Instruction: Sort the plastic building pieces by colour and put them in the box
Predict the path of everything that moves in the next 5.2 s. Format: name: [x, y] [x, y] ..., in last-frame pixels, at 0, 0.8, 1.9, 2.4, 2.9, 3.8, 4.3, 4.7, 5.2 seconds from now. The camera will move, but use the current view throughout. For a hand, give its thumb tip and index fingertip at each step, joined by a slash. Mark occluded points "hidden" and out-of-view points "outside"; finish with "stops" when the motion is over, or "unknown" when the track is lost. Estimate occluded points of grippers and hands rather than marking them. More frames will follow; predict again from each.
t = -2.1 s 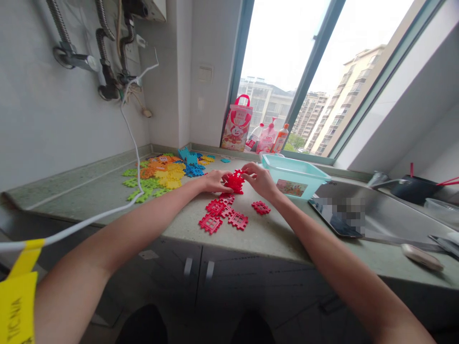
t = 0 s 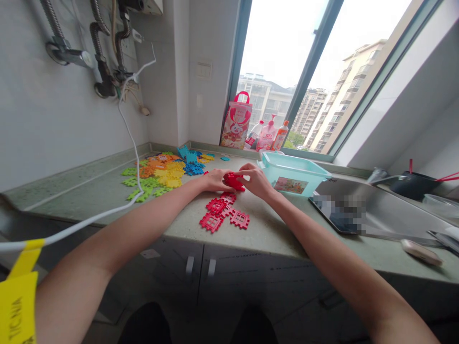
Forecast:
red square building piece: [240, 219] [240, 219] [240, 219] [240, 219] [240, 219] [240, 219] [237, 219] [246, 177] [258, 194]
left hand: [236, 192]/[236, 181] [235, 189]/[231, 181] [230, 182]/[234, 180] [230, 180]/[232, 179] [232, 184]/[231, 178] [234, 188]/[235, 179] [234, 189]/[235, 179] [234, 172]/[234, 177] [225, 178]/[229, 173]
right hand: [238, 178]/[232, 177] [237, 178]/[230, 179] [232, 186]/[232, 180] [229, 186]/[232, 178] [236, 182]/[235, 177] [235, 182]/[238, 176] [240, 229]/[239, 217] [251, 175]/[249, 176] [246, 183]/[244, 184]

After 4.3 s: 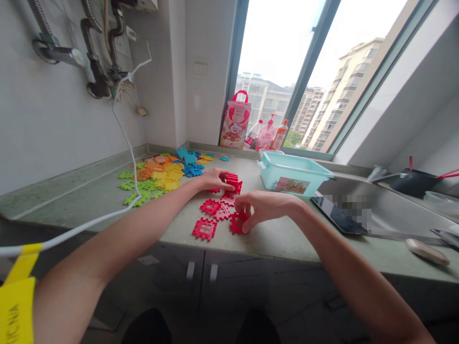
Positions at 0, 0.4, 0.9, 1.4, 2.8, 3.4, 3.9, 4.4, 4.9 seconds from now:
stack of red building pieces: [232, 183] [233, 185] [232, 184] [233, 185] [237, 184] [276, 148] [302, 151] hidden hidden
red square building piece: [239, 223] [247, 178] [260, 196] stops
left hand: [235, 191]/[236, 180] [235, 174]/[235, 179] [226, 180]/[229, 174] [231, 194]/[234, 178] [228, 172]/[227, 170] [226, 170]/[225, 171] [228, 172]/[226, 171] [226, 170]/[224, 170] [218, 173]/[221, 170]
right hand: [243, 234]/[241, 220] [253, 177]/[250, 178] [248, 184]/[245, 186] [246, 189]/[239, 192] [239, 193]/[237, 169] [275, 159]/[287, 134] [296, 157]/[318, 141] [291, 155]/[308, 136] [247, 186]/[241, 178]

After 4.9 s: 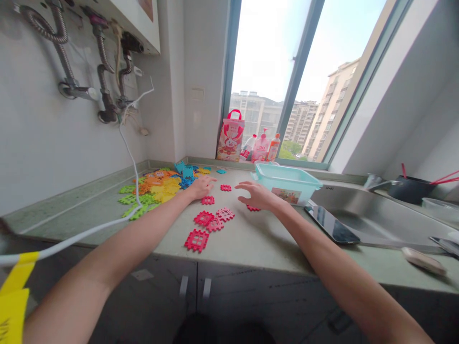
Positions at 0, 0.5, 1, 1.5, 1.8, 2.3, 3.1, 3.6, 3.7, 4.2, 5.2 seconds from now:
red square building piece: [253, 207] [252, 206] [243, 204] [229, 212] [228, 211] [241, 198] [237, 197] [241, 191] [243, 182] [278, 163] hidden
red window building piece: [196, 241] [196, 241] [196, 241] [196, 241] [196, 241] [196, 241] [196, 241] [196, 241] [196, 241] [196, 241] [204, 227]
small red building piece: [207, 201] [207, 201] [207, 201] [207, 201] [211, 196] [221, 195] [226, 201] [224, 206] [224, 206] [225, 199] [220, 191]
left hand: [213, 185]/[217, 183] [216, 188]/[212, 184] [219, 195]/[217, 197] [215, 199]/[217, 196] [210, 205]/[216, 195] [225, 207]/[224, 197] [227, 209]/[230, 188] [227, 196]/[226, 195] [226, 202]/[225, 197] [226, 208]/[225, 199] [224, 198]/[222, 191]
right hand: [240, 198]/[234, 189] [249, 203]/[246, 196] [248, 208]/[244, 203] [232, 221]/[223, 215] [229, 222]/[223, 214] [240, 205]/[239, 200] [235, 205]/[236, 200] [241, 198]/[241, 191] [245, 189]/[246, 182] [273, 167]/[281, 167] [203, 240]/[196, 227]

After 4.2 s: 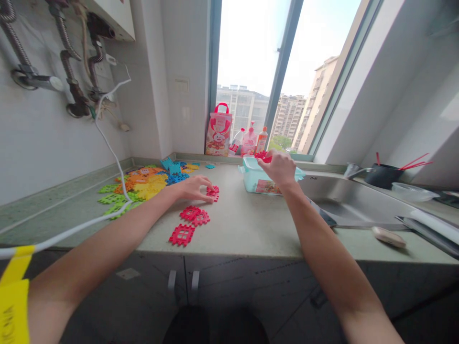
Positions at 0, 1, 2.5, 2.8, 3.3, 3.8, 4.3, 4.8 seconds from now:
red window building piece: [181, 234] [190, 222] [213, 201] [215, 203] [217, 204] [219, 203] [219, 203] [226, 190]
small red building piece: [212, 193] [208, 186] [209, 180] [208, 183] stops
left hand: [213, 202]/[213, 194] [212, 193]/[210, 186] [209, 178]/[209, 182] [207, 185]/[210, 183] [208, 188]/[207, 186] stops
right hand: [259, 159]/[266, 160] [189, 234]/[182, 223] [206, 197]/[211, 204] [207, 196]/[217, 204] [206, 205]/[208, 205] [213, 215]/[211, 212] [215, 210]/[210, 208] [222, 189]/[218, 180]

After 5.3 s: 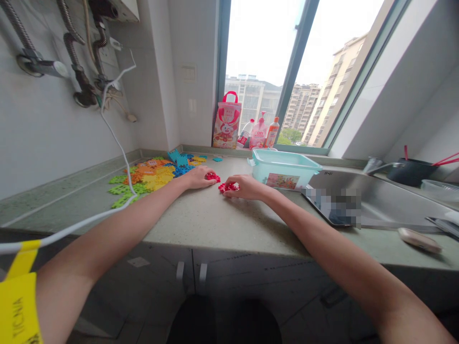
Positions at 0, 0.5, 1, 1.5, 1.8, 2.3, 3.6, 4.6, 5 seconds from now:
red window building piece: [229, 187] [230, 187] [229, 187] [224, 184] [227, 188] [226, 189] [235, 188] [267, 146] [267, 153]
right hand: [224, 194]/[226, 189] [233, 192]/[228, 187] [231, 194]/[223, 184] [227, 190]/[220, 179] [227, 193]/[223, 186] [224, 196]/[223, 188] [235, 195]/[238, 190] [264, 151]/[269, 144] [262, 157]/[268, 154]

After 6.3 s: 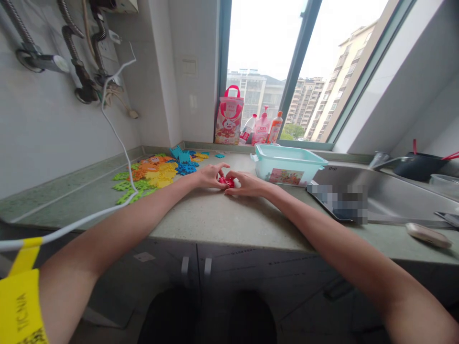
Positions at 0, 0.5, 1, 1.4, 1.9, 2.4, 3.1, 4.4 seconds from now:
small red building piece: [227, 182] [225, 179] [227, 181] [230, 180] [248, 151] [273, 147] hidden hidden
left hand: [226, 188]/[230, 168] [222, 188]/[230, 171] [224, 188]/[230, 171] [228, 189]/[232, 171] [224, 188]/[223, 166] [223, 181]/[218, 170] [222, 180]/[218, 172] [206, 162]/[194, 158]
right hand: [226, 191]/[225, 181] [226, 189]/[225, 182] [230, 188]/[227, 183] [230, 188]/[227, 183] [250, 158]/[247, 151] [271, 146]/[274, 139] [233, 186]/[236, 191] [238, 188]/[240, 190]

